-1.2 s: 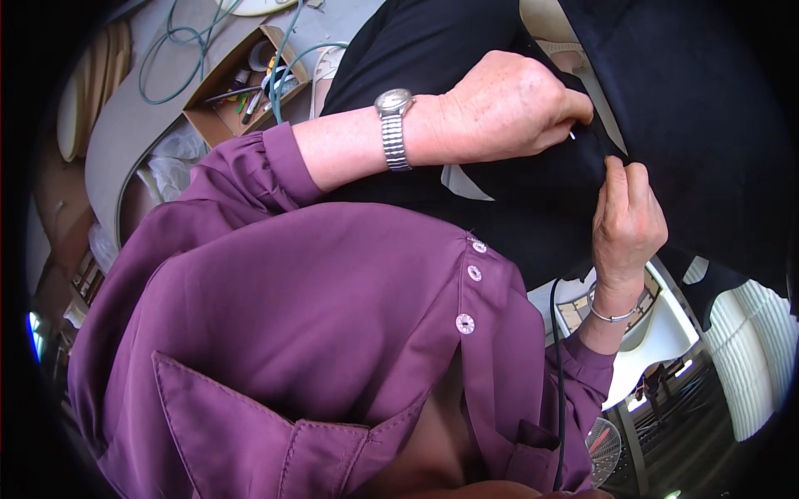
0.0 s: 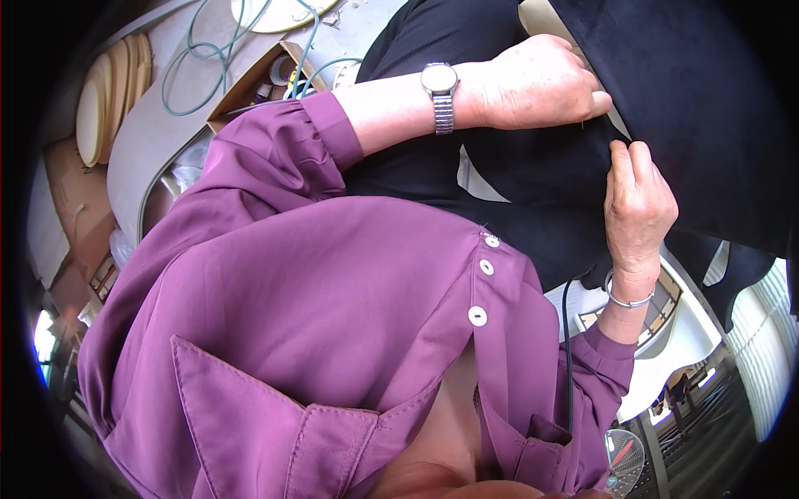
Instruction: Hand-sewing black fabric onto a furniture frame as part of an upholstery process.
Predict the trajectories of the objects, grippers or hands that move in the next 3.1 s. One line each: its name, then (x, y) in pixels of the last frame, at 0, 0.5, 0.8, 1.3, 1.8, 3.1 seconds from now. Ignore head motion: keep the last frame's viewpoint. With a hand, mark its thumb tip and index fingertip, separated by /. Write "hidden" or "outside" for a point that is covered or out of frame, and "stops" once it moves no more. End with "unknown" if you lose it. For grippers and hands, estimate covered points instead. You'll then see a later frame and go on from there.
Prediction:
thin metal needle: (583, 125) (571, 133) (575, 133) (588, 105) (598, 104) (555, 141)
left hand: (573, 105)/(578, 98) (558, 115)/(559, 110) (558, 117)/(566, 109) (592, 131)/(570, 101) (581, 114)/(571, 99) (537, 131)/(585, 109)
right hand: (622, 162)/(617, 146) (615, 167)/(611, 143) (612, 167)/(616, 143) (600, 143)/(616, 145) (583, 141)/(607, 108) (599, 140)/(597, 113)

